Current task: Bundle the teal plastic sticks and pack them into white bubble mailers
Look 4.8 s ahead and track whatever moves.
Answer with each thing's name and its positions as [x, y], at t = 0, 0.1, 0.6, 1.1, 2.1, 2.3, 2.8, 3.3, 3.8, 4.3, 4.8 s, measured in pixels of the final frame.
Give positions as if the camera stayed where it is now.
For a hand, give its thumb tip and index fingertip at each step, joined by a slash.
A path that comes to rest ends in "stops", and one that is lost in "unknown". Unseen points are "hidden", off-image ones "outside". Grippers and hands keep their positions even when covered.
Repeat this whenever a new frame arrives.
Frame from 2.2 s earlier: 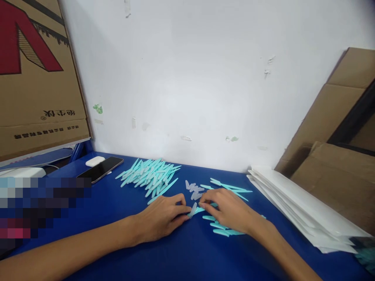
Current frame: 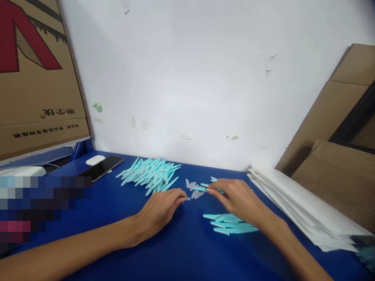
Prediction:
teal plastic stick: [216, 190] [213, 194] [205, 200] [216, 196] [226, 202] stops
teal plastic stick: [226, 217] [226, 217] [226, 217] [226, 217] [226, 212] [224, 209] [223, 192] [216, 201] [207, 206] [223, 185] hidden
teal plastic stick: hidden hidden hidden [230, 219] [227, 214] [226, 211] stops
small translucent cap: [187, 199] [187, 197] [191, 199] [200, 196] hidden hidden hidden hidden hidden hidden hidden
small translucent cap: hidden hidden hidden hidden [188, 195] [189, 196] [188, 209] [188, 204] [190, 205] [207, 181] hidden
left hand: [183, 199]/[186, 200] [182, 197]/[186, 197] [184, 200]/[191, 199] [187, 208]/[194, 194] [181, 210]/[193, 205] [182, 212]/[196, 198] [180, 207]/[190, 208] [183, 205]/[192, 192] [185, 206]/[193, 196] [187, 213]/[197, 194] [184, 211]/[202, 197]
right hand: [210, 189]/[208, 192] [207, 193]/[205, 196] [199, 200]/[196, 201] [212, 196]/[213, 199] [222, 216]/[226, 213] [219, 214]/[224, 212] [213, 191]/[215, 194] [206, 201]/[204, 199] [194, 209]/[193, 206] [215, 186]/[215, 184] [213, 199]/[217, 199]

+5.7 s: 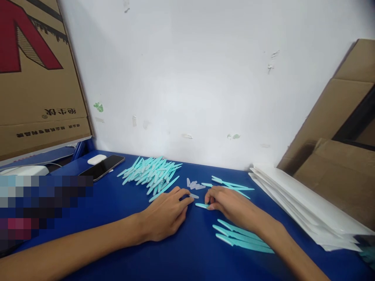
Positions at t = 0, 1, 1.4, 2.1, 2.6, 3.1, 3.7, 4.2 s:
teal plastic stick: [220, 208] [214, 202] [213, 199] [206, 197] [205, 205] [228, 185] hidden hidden
teal plastic stick: [243, 218] [243, 218] [243, 218] [243, 218] [243, 218] [243, 218] [241, 215] [234, 207]
small translucent cap: [194, 196] [190, 202] [189, 199] [189, 198] [191, 205] [213, 182] hidden hidden
left hand: [187, 209]/[198, 202] [186, 202]/[192, 201] [185, 202]/[194, 199] [187, 201]/[193, 192] [189, 208]/[195, 203] [187, 208]/[198, 198] [190, 212]/[200, 190] [188, 210]/[198, 196]
right hand: [212, 203]/[210, 207] [205, 203]/[205, 206] [205, 200]/[203, 201] [202, 201]/[204, 202] [198, 206]/[200, 209] [223, 185]/[224, 185] [233, 219]/[229, 211] [222, 207]/[226, 207]

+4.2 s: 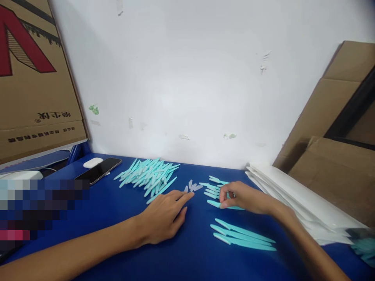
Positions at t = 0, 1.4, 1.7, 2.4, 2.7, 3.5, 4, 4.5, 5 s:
teal plastic stick: [231, 206] [209, 203] [205, 206] [206, 199] [202, 206] [228, 184] hidden hidden hidden
teal plastic stick: [244, 231] [244, 231] [244, 231] [244, 231] [244, 231] [244, 231] [242, 229] [239, 222] [238, 220]
teal plastic stick: [240, 236] [240, 236] [240, 236] [240, 236] [240, 236] [240, 236] [240, 236] [239, 231] [235, 229]
small translucent cap: [186, 189] [182, 204] [183, 205] [184, 201] [187, 205] [214, 178] hidden hidden hidden
small translucent cap: hidden hidden hidden hidden hidden [198, 188] [198, 188] [194, 199] [192, 205]
left hand: [186, 211]/[196, 196] [180, 206]/[183, 205] [181, 207]/[188, 197] [177, 202]/[193, 199] [181, 206]/[192, 198] [185, 216]/[197, 194] [192, 214]/[198, 191] [188, 215]/[198, 209] [189, 212]/[197, 206]
right hand: [220, 206]/[223, 206] [204, 198]/[198, 203] [201, 201]/[195, 206] [202, 195]/[197, 199] [194, 203]/[187, 206] [224, 184]/[223, 184] [231, 239]/[228, 222] [225, 233]/[226, 223] [224, 229]/[225, 219]

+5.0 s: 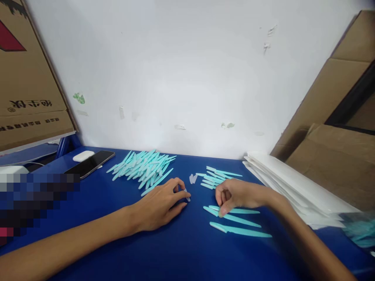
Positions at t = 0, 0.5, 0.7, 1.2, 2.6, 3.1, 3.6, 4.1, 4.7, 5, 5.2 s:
teal plastic stick: [234, 211] [227, 201] [227, 197] [213, 187] [195, 197] [223, 173] hidden hidden hidden hidden hidden
teal plastic stick: [231, 219] [220, 208] [220, 207] [220, 207] [220, 207] [220, 207] [220, 207] [220, 207] [212, 198] stops
small translucent cap: [187, 197] [185, 190] [185, 192] [187, 196] [180, 195] [209, 169] hidden hidden hidden hidden hidden
small translucent cap: [191, 179] [191, 179] [191, 179] [191, 179] [191, 179] [191, 179] [190, 182] [184, 196] stops
small translucent cap: [195, 179] [195, 179] [195, 179] [195, 179] [195, 179] [195, 179] [186, 179] stops
left hand: [184, 203]/[193, 197] [176, 199]/[189, 196] [180, 199]/[186, 193] [178, 201]/[192, 200] [182, 199]/[188, 197] [180, 198]/[190, 193] [179, 198]/[189, 192] [184, 203]/[186, 193] [180, 196]/[188, 192] stops
right hand: [220, 219]/[221, 209] [207, 206]/[213, 203] [207, 201]/[213, 200] [198, 188]/[200, 189] [185, 204]/[176, 187] [216, 172]/[213, 169] [196, 188]/[186, 177] [210, 207]/[211, 201] [205, 195]/[204, 198] stops

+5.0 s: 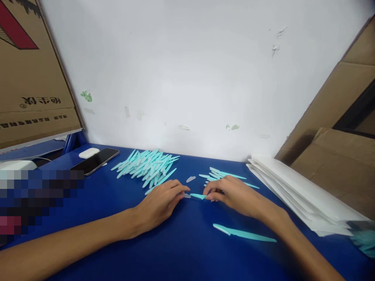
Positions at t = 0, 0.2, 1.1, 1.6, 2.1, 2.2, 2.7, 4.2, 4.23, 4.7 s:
teal plastic stick: [216, 199] [215, 199] [207, 192] [230, 182] hidden hidden hidden hidden hidden hidden
teal plastic stick: [244, 234] [244, 234] [244, 234] [244, 234] [231, 221] [228, 215] [220, 202] [211, 195] [211, 195] [206, 193]
small translucent cap: [191, 179] [191, 179] [191, 179] [192, 179] [191, 205] [190, 206] [183, 213] [185, 193] stops
left hand: [184, 194]/[192, 191] [183, 195]/[192, 192] [185, 194]/[193, 183] [193, 214]/[201, 186] [188, 208]/[198, 201] [188, 206]/[196, 203] [186, 202]/[193, 201] [182, 193]/[192, 192] [182, 193]/[192, 192] [181, 190]/[190, 190]
right hand: [209, 195]/[205, 200] [209, 194]/[205, 200] [201, 188]/[193, 193] [219, 181]/[217, 179] [217, 220]/[221, 217] [214, 211]/[218, 212] [211, 198]/[212, 201] [205, 193]/[197, 194] [205, 193]/[197, 194] [203, 192]/[193, 192]

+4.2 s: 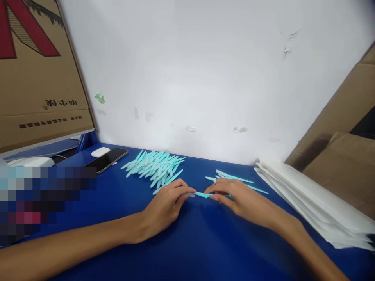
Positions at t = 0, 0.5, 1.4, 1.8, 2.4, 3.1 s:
teal plastic stick: [219, 197] [215, 195] [210, 199] [212, 202] stops
small bunch of teal sticks: [232, 180] [232, 180] [232, 180] [232, 180] [231, 185] [215, 190]
left hand: [189, 194]/[199, 194] [189, 191]/[197, 191] [188, 192]/[193, 198] [187, 194]/[196, 199] [186, 201]/[196, 203] [192, 217]/[205, 203]
right hand: [213, 195]/[204, 196] [210, 194]/[200, 193] [200, 196]/[193, 196] [199, 198]/[196, 198] [224, 171]/[222, 164] [206, 179]/[206, 170]

